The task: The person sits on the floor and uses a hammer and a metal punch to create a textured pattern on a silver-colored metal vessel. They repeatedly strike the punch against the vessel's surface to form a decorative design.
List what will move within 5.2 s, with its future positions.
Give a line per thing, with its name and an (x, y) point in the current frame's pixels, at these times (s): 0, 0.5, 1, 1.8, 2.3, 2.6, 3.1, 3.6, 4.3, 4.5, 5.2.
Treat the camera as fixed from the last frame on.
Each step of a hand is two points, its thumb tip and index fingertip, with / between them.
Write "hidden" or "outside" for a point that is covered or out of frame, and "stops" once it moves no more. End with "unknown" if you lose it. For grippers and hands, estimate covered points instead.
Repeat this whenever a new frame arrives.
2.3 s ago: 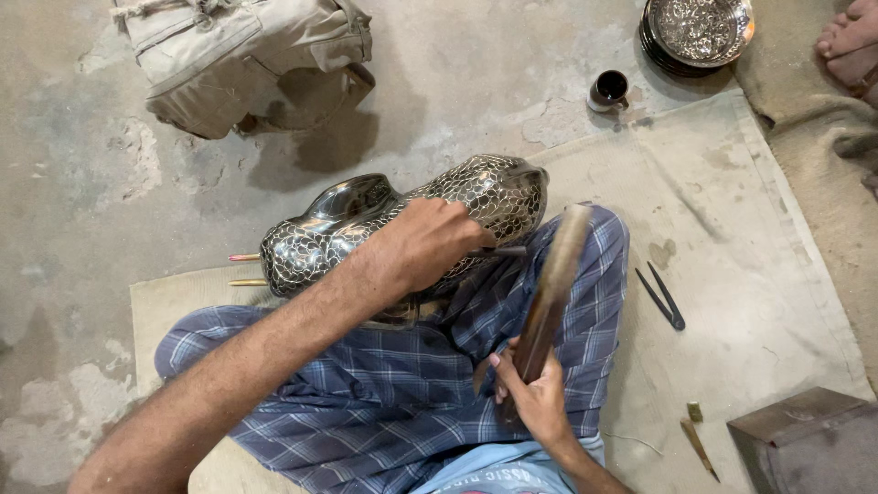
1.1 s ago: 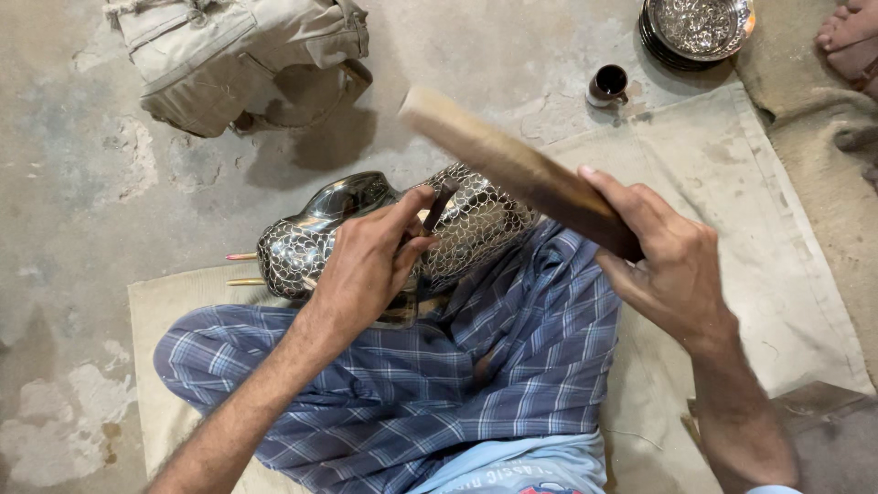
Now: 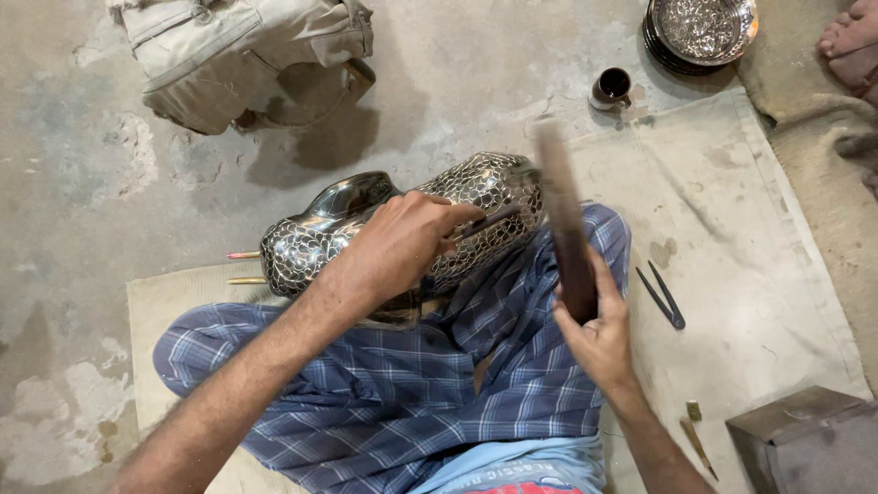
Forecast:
wooden mallet stick: (567, 226) (585, 261) (540, 290) (546, 289) (552, 306) (565, 304) (582, 296) (571, 248) (564, 189) (565, 180) (577, 180)
dark metal punch: (483, 224) (489, 233) (493, 255) (508, 232) (500, 256) (500, 262) (498, 243) (490, 225) (450, 216) (446, 217) (470, 215)
left hand: (455, 248)/(480, 209) (451, 244)/(488, 220) (456, 243)/(481, 242) (470, 241)/(500, 220) (466, 256)/(502, 243) (465, 259)/(502, 247) (459, 234)/(495, 226) (438, 229)/(473, 216) (440, 242)/(443, 210) (439, 242)/(442, 211) (448, 242)/(461, 206)
right hand: (557, 307)/(579, 242) (539, 326)/(566, 273) (510, 356)/(535, 312) (511, 358)/(540, 311) (508, 351)/(529, 321) (508, 349)/(530, 322) (516, 337)/(535, 312) (541, 318)/(555, 286) (590, 262)/(615, 201) (604, 250)/(613, 179) (580, 257)/(599, 189)

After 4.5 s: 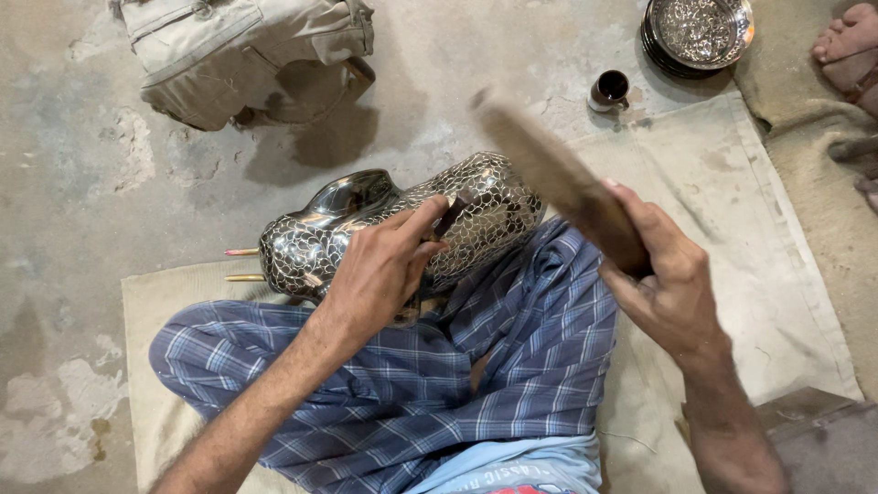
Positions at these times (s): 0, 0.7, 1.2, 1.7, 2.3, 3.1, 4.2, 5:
wooden mallet stick: (564, 184) (576, 185) (550, 231) (552, 263) (569, 316) (531, 308) (591, 330) (553, 257)
dark metal punch: (446, 220) (470, 217) (479, 227) (494, 243) (495, 258) (506, 251) (501, 272) (493, 236)
left hand: (439, 244)/(442, 213) (448, 244)/(461, 208) (457, 254)/(480, 217) (451, 242)/(487, 227) (457, 241)/(475, 244) (477, 244)/(492, 242) (470, 255)/(502, 258) (447, 242)/(485, 218)
right hand: (602, 254)/(612, 184) (578, 260)/(597, 194) (565, 294)/(581, 244) (536, 330)/(557, 288) (512, 352)/(541, 318) (494, 359)/(514, 322) (507, 356)/(533, 332) (529, 328)/(547, 302)

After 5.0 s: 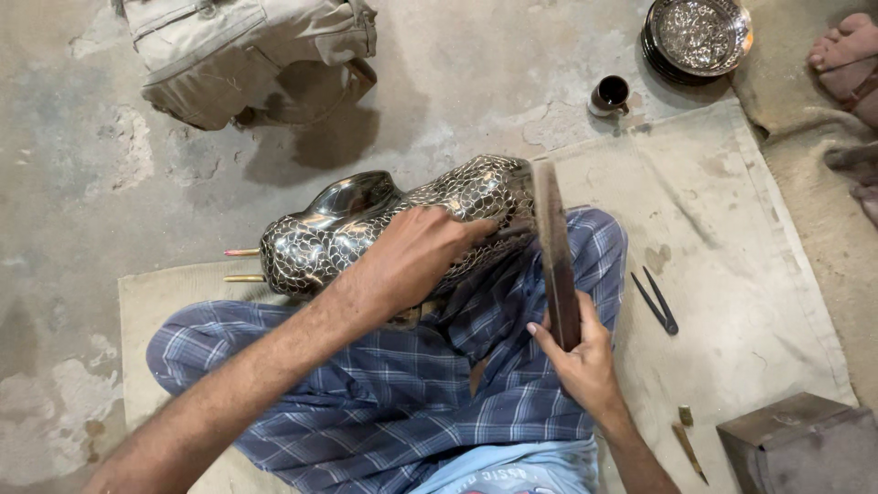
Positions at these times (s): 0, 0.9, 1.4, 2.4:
wooden mallet stick: (556, 258) (570, 201) (609, 186) (598, 264)
dark metal punch: (497, 236) (460, 231) (469, 236) (496, 244)
left hand: (452, 242)/(489, 218) (447, 257)/(458, 217) (454, 259)/(473, 221) (457, 248)/(492, 228)
right hand: (531, 328)/(550, 303) (614, 264)/(620, 198) (590, 270)/(608, 206) (542, 320)/(577, 275)

